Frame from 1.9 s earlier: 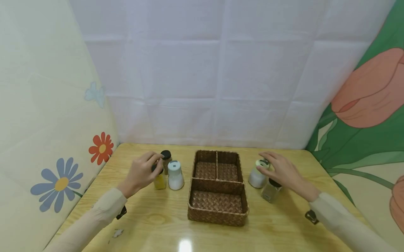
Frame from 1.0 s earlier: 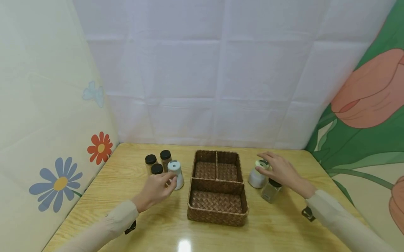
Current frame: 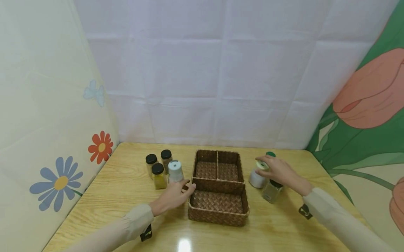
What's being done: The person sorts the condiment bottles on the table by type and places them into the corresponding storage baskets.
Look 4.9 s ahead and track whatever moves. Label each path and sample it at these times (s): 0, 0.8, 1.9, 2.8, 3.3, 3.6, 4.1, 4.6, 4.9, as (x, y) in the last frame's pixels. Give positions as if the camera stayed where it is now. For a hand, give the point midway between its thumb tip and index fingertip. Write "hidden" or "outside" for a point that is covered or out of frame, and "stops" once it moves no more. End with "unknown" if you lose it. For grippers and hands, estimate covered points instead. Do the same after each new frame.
white shaker with pale green lid: (259, 174) (259, 174) (259, 172) (255, 157) (242, 153) (234, 153) (220, 152) (211, 153) (209, 155)
right hand: (264, 165) (264, 166) (265, 162) (262, 146) (251, 144) (242, 145) (227, 144) (217, 146) (214, 148)

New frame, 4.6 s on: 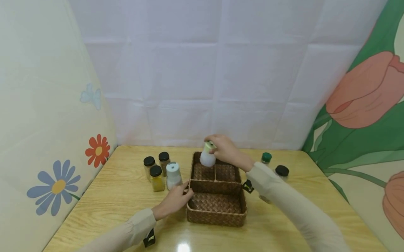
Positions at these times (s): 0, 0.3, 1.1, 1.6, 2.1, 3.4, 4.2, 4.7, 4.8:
white shaker with pale green lid: (208, 154) (206, 156) (204, 162) (205, 163) (205, 163) (207, 160) stops
right hand: (214, 147) (211, 149) (209, 155) (209, 156) (210, 156) (203, 156) (189, 163) (183, 166) (182, 166)

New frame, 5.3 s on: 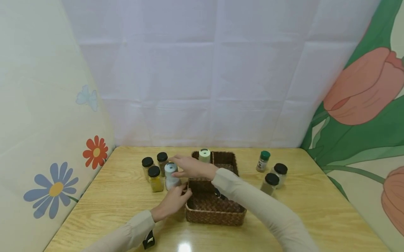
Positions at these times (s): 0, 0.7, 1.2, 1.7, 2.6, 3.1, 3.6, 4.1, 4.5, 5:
white shaker with pale blue lid: (172, 176) (172, 177) (172, 177) (172, 176) (177, 167) (181, 162) (188, 160) (196, 162) (201, 164) (202, 168)
left hand: (198, 192) (199, 191) (200, 190) (200, 190) (199, 191) (199, 191) (198, 184) stops
right hand: (177, 168) (174, 170) (174, 170) (175, 170) (180, 159) (185, 153) (192, 150) (200, 151) (204, 155) (205, 160)

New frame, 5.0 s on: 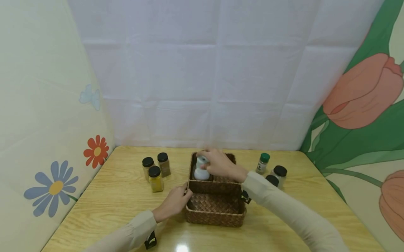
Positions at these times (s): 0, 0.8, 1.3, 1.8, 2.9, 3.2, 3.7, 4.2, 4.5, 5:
right hand: (206, 161) (207, 167) (208, 167) (207, 167) (217, 161) (220, 164) (230, 168) (242, 171) (248, 171) (257, 173)

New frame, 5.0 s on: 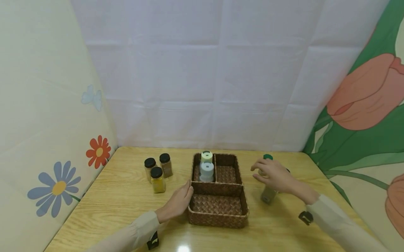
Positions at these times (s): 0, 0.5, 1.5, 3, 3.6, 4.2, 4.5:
black-lidded jar of gray-brown spice: (269, 193) (269, 193) (270, 190) (270, 190) (268, 187) (262, 181) (261, 176)
right hand: (259, 174) (263, 175) (272, 184) (274, 186) (273, 180) (268, 172) (268, 168)

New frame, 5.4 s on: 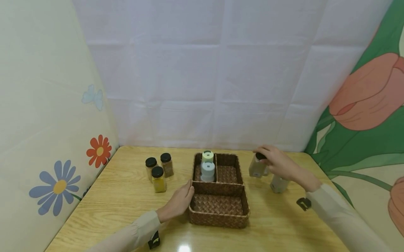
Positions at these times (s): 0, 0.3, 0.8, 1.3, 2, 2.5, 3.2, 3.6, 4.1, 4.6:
black-lidded jar of gray-brown spice: (258, 165) (256, 163) (253, 159) (248, 157) (238, 155) (232, 158) (228, 162) stops
right hand: (265, 156) (264, 153) (261, 150) (256, 148) (245, 146) (239, 151) (235, 155) stops

